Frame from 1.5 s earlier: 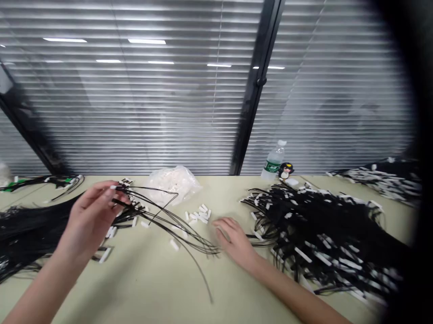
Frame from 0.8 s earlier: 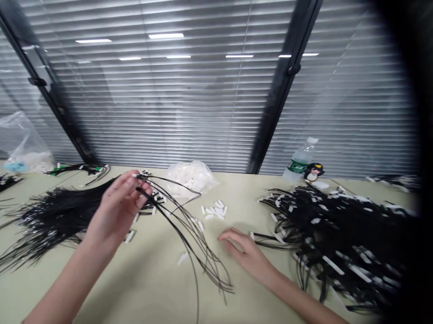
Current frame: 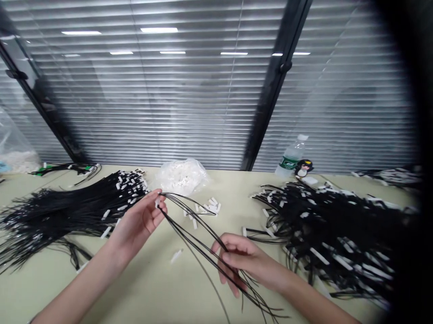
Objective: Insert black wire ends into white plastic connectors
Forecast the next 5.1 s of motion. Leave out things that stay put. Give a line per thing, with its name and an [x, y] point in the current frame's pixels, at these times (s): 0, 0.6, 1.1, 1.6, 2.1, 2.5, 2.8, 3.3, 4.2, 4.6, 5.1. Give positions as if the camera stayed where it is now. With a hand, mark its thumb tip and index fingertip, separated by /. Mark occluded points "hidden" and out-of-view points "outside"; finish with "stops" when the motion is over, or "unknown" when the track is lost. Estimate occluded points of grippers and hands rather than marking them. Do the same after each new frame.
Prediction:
black wire harness with wide white connector: [202, 241] [161, 254] [214, 271] [227, 285] [230, 288] [234, 288] [234, 288] [230, 277] [227, 278] [234, 285] [234, 287]
small white plastic connector: hidden hidden [217, 213] [209, 230] [208, 229] [209, 230] [209, 231] [217, 225] [231, 213] [209, 242] [205, 250]
left hand: [158, 197]/[162, 191] [139, 200]/[144, 188] [189, 225]/[193, 219] [205, 247]/[205, 242] [207, 250]/[209, 241] [206, 248]/[209, 242] [206, 249]/[211, 241] [204, 247]/[206, 245] [202, 247]/[203, 239] [206, 254]/[209, 250] [205, 251]/[211, 248]
right hand: [223, 254]/[214, 254] [202, 230]/[190, 240] [219, 218]/[214, 214] [212, 241]/[213, 237] [210, 239]/[208, 231] [209, 239]/[211, 234] [210, 240]/[212, 235] [255, 194]/[262, 196] [236, 213]/[233, 204] [213, 239]/[210, 235] [212, 246]/[206, 242]

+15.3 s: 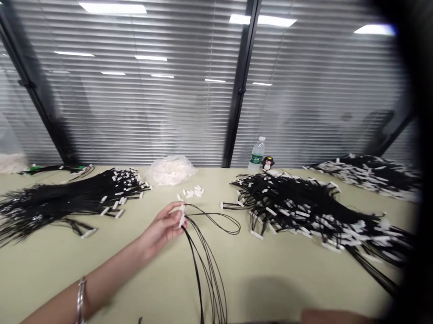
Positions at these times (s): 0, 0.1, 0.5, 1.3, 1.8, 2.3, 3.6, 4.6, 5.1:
black wire harness with wide white connector: [203, 248] [206, 242] [205, 242] [211, 251] [209, 248] [209, 250] [209, 258] [210, 257] [205, 251]
small white plastic connector: [183, 209] [185, 206] [186, 212] [193, 225] [193, 223] [195, 226] [198, 231] [199, 232] [193, 226]
left hand: [183, 213]/[185, 205] [186, 209]/[188, 200] [188, 217]/[188, 211] [195, 229]/[195, 223] [194, 228]/[196, 221] [195, 230]/[196, 225] [199, 236]/[199, 230] [200, 239]/[201, 231] [194, 231]/[196, 222]

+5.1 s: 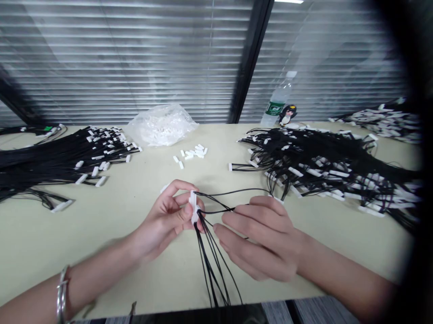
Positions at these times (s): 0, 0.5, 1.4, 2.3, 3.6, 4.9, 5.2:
black wire harness with wide white connector: [213, 236] [211, 235] [217, 226] [218, 232] [223, 234] [223, 239] [224, 239]
small white plastic connector: [193, 198] [194, 198] [195, 195] [196, 199] [198, 200] [204, 205] [204, 203]
left hand: [195, 205]/[197, 193] [195, 205]/[198, 193] [197, 202]/[198, 193] [201, 207]/[198, 201] [201, 207]/[197, 202] [207, 215]/[209, 203] [205, 213]/[206, 200]
right hand: [226, 234]/[220, 230] [217, 227]/[214, 229] [254, 166]/[251, 168] [222, 200]/[219, 199] [234, 202]/[232, 205] [222, 211]/[221, 210] [222, 207]/[219, 205]

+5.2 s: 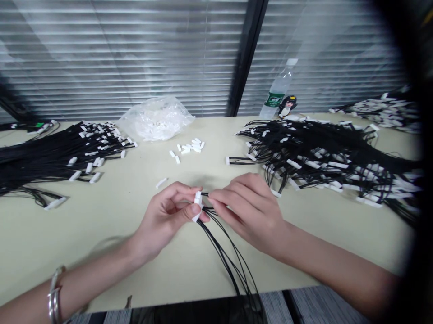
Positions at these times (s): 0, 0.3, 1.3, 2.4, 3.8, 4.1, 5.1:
black wire harness with wide white connector: [219, 234] [207, 220] [210, 208] [211, 217] [216, 234] [212, 222] [214, 209]
small white plastic connector: [198, 198] [188, 186] [186, 185] [188, 188] [198, 197] [190, 189] [188, 190]
left hand: [200, 208]/[201, 194] [191, 194]/[191, 179] [189, 190]/[191, 183] [191, 195]/[189, 188] [201, 207]/[201, 196] [193, 198]/[193, 187] [193, 196]/[190, 189]
right hand: [217, 201]/[214, 200] [217, 212]/[211, 219] [267, 147]/[263, 146] [234, 188]/[230, 190] [213, 207]/[214, 204] [217, 206]/[203, 201] [258, 158]/[250, 148]

